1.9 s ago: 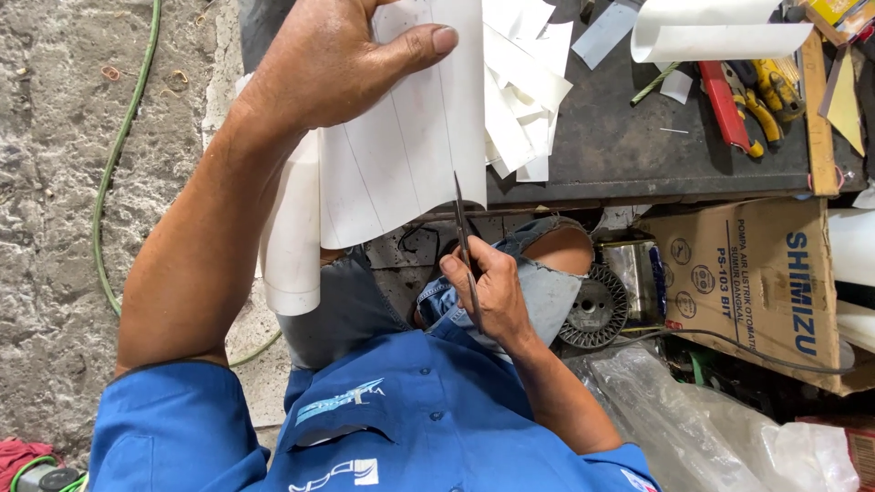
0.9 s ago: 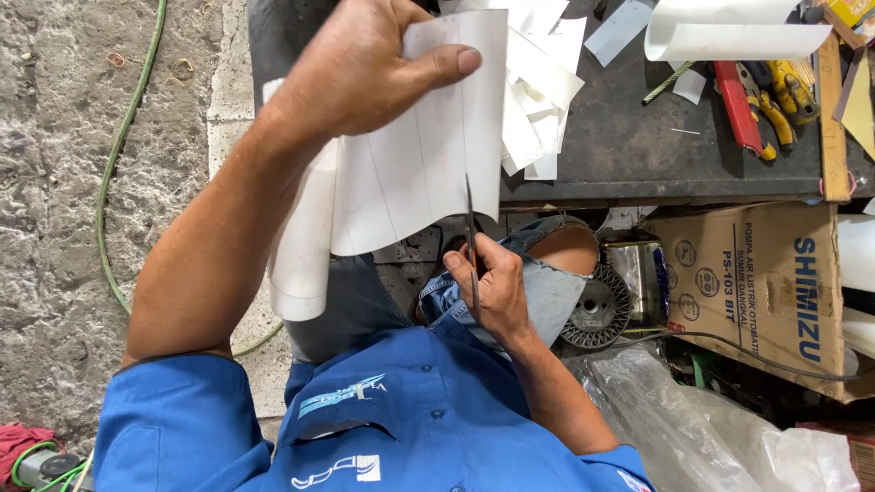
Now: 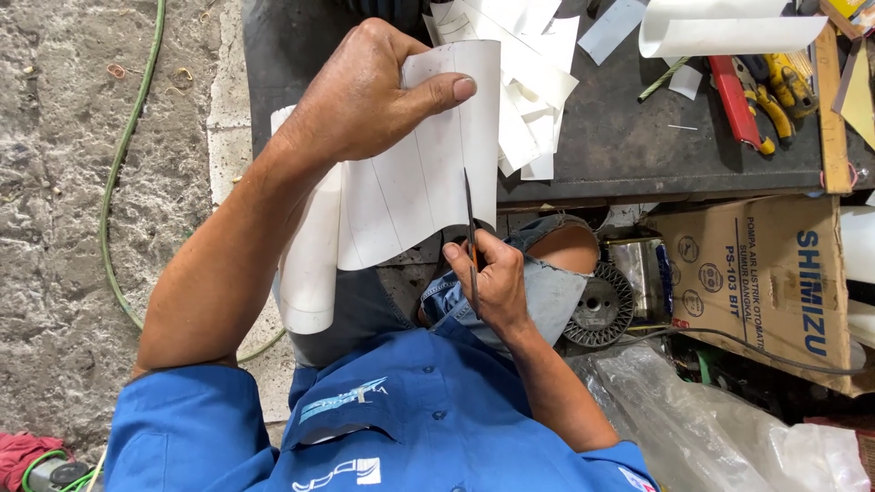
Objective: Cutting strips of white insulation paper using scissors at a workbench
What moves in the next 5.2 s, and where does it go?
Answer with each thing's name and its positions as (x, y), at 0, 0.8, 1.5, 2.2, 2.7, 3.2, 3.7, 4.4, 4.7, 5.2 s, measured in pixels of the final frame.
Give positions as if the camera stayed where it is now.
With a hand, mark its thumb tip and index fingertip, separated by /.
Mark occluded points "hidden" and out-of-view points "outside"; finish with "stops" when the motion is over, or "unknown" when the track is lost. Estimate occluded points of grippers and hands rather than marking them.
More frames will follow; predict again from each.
large metal scissors: (472, 235) (474, 237) (473, 233) (474, 226) (486, 230) (491, 227) (492, 216) (490, 209) (489, 205) (490, 193)
roll of lined white insulation paper: (394, 175) (385, 176) (388, 200) (388, 197) (373, 193) (375, 201) (398, 216) stops
left hand: (475, 83)/(418, 115) (451, 87)/(395, 108) (467, 118)/(400, 126) (456, 127)/(409, 136) (453, 130)/(419, 135) (463, 132)/(433, 138) (472, 130)/(430, 151) (474, 136)/(469, 137) stops
right hand: (447, 246)/(480, 272) (449, 253)/(461, 274) (445, 242)/(463, 268) (448, 239)/(467, 259) (497, 242)/(452, 260) (499, 245)/(459, 249) (489, 241)/(478, 256) (465, 226)/(474, 258) (465, 219)/(474, 255) (467, 205)/(477, 239)

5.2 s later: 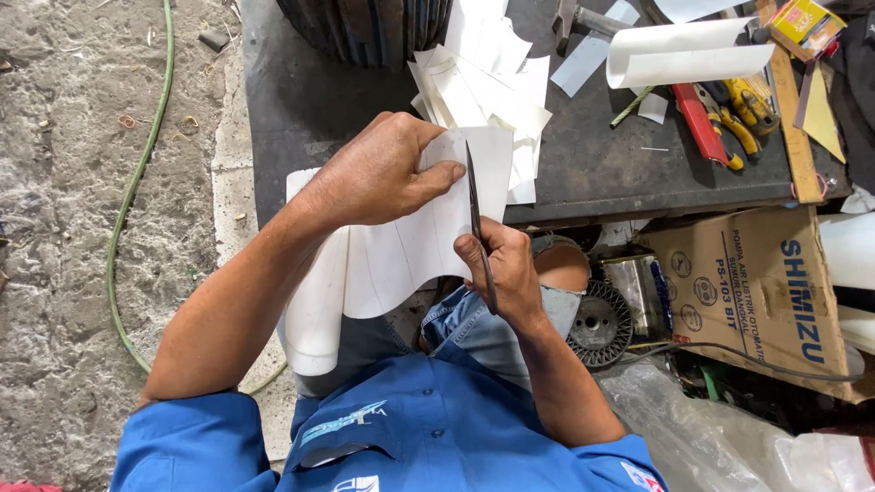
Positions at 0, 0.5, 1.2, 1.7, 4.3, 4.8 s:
large metal scissors: (476, 219) (476, 195) (441, 168) (473, 177) (451, 270) (453, 271)
roll of lined white insulation paper: (390, 241) (388, 233) (364, 202) (348, 209) hidden hidden
white paper strip: hidden (492, 155) (459, 145) stops
left hand: (456, 167)/(455, 166) (454, 159)/(453, 170) (421, 140)/(397, 134) (374, 130)/(364, 115) unknown
right hand: (454, 230)/(467, 262) (454, 206)/(470, 243) (418, 215)/(459, 223) (427, 216)/(449, 226) (433, 298)/(447, 309) (434, 298)/(449, 310)

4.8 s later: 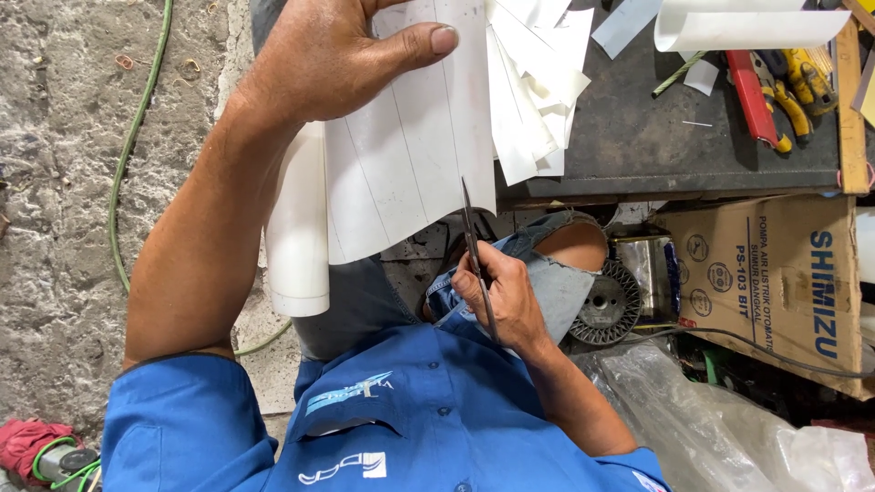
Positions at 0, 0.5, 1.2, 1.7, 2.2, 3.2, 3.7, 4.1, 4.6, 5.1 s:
large metal scissors: (472, 245) (470, 243) (470, 238) (475, 232) (483, 240) (488, 206) (487, 189) (486, 179) (532, 137) (597, 78)
roll of lined white insulation paper: hidden (385, 158) (390, 176) (395, 186) (396, 204) (397, 217) (403, 227) (402, 226) (397, 195) (349, 147)
white paper strip: hidden hidden hidden hidden hidden hidden hidden (509, 165) (520, 129) (535, 60)
right hand: (451, 273)/(464, 285) (448, 269)/(463, 287) (447, 255)/(472, 279) (447, 245)/(482, 275) (455, 241)/(487, 267) (464, 238)/(472, 251) (476, 233)/(491, 258) (474, 223)/(485, 238) (489, 189)/(469, 161) (639, 61)/(571, 111)

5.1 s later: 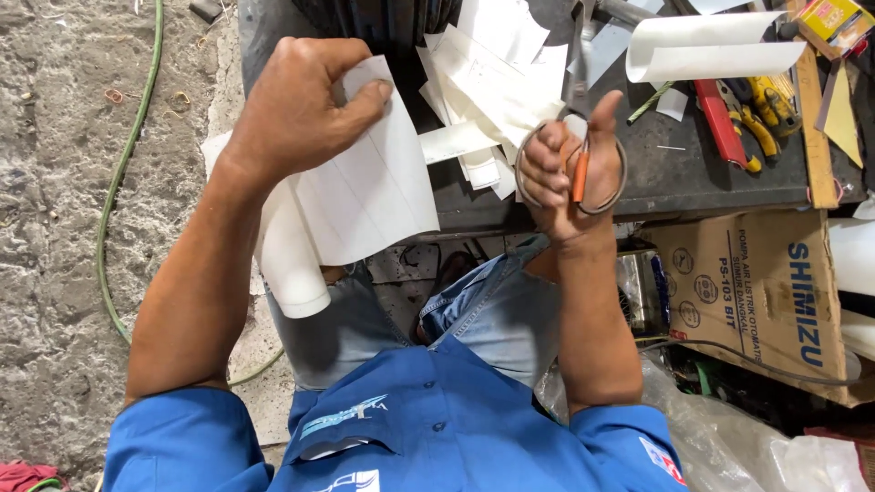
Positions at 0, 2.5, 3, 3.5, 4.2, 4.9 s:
large metal scissors: (576, 116) (452, 266) (454, 271) (452, 270) (455, 266) (461, 262)
roll of lined white insulation paper: (342, 184) hidden hidden (376, 186) (381, 198) (389, 215)
right hand: (614, 100)/(552, 147) (433, 292)/(448, 306) (435, 296)/(442, 307) (432, 292)/(444, 307) (432, 282)/(463, 305) (437, 276)/(454, 297)

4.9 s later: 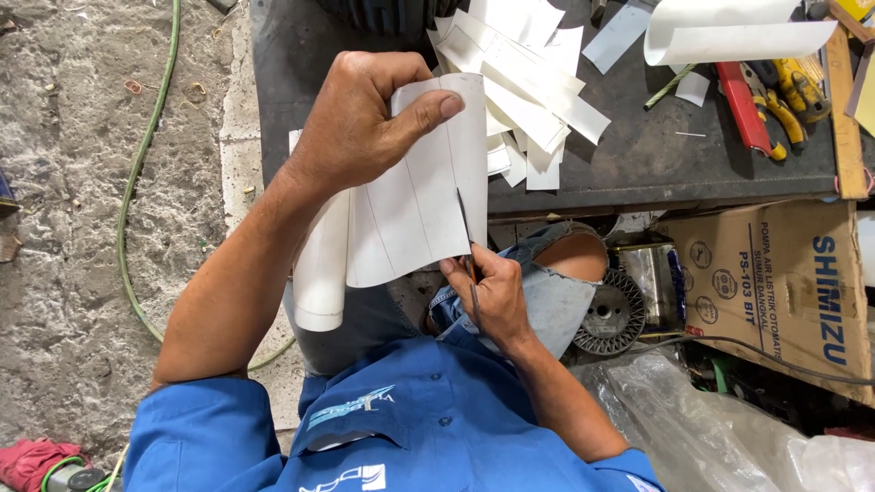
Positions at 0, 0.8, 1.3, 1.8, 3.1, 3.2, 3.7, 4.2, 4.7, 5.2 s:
large metal scissors: (468, 249) (477, 245) (477, 233) (478, 230) (476, 207) (476, 205) (478, 203) (472, 189) (473, 172) (473, 149)
roll of lined white insulation paper: (394, 198) (399, 221) (390, 224) (389, 229) (382, 230) (384, 227) (387, 220) (384, 213) (383, 203) (385, 189)
left hand: (462, 99)/(417, 122) (478, 130)/(438, 147) (458, 131)/(421, 148) (451, 137)/(428, 149) (451, 125)/(404, 141) (452, 122)/(405, 141) (445, 114)/(434, 144) (443, 106)/(429, 137) (444, 95)/(430, 126) (445, 82)/(425, 112)
right hand: (443, 263)/(461, 284) (451, 252)/(479, 279) (465, 249)/(487, 271) (468, 248)/(490, 267) (466, 252)/(468, 261) (463, 247)/(469, 259) (451, 231)/(465, 256) (446, 212)/(463, 243) (446, 191)/(463, 227) (449, 163)/(466, 211)

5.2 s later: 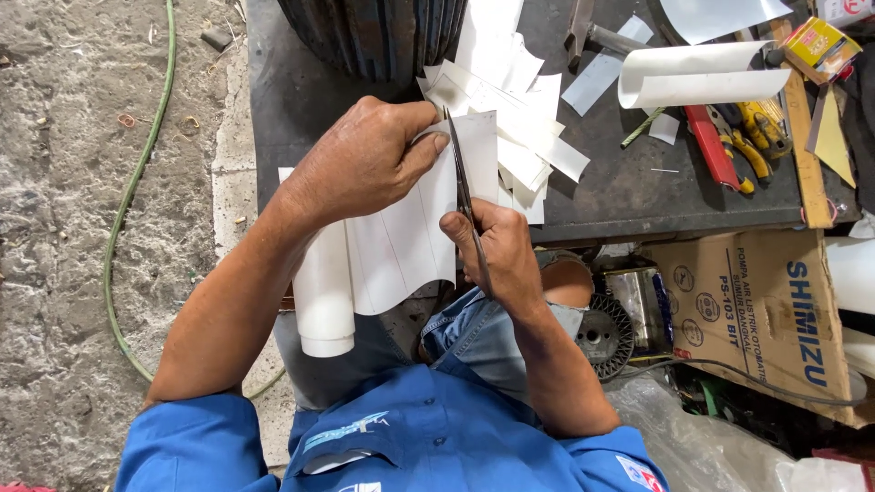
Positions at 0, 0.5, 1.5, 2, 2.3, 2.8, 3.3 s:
large metal scissors: (463, 194) (471, 167) (464, 228) (506, 217) (514, 216) (518, 221) (518, 223)
roll of lined white insulation paper: (380, 232) (390, 225) (322, 223) (349, 224) (355, 213) stops
white paper strip: (477, 157) (484, 138) (460, 188) stops
left hand: (437, 134)/(419, 161) (442, 124)/(408, 144) (293, 224)/(287, 221) (391, 184)/(385, 155) (404, 165)/(394, 133) (414, 154)/(396, 135) (425, 159)/(384, 160)
right hand: (441, 208)/(458, 251) (450, 184)/(481, 226) (419, 252)/(422, 253) (451, 241)/(469, 243) (463, 237)/(457, 243) (465, 237)/(454, 240) (464, 253)/(457, 244)

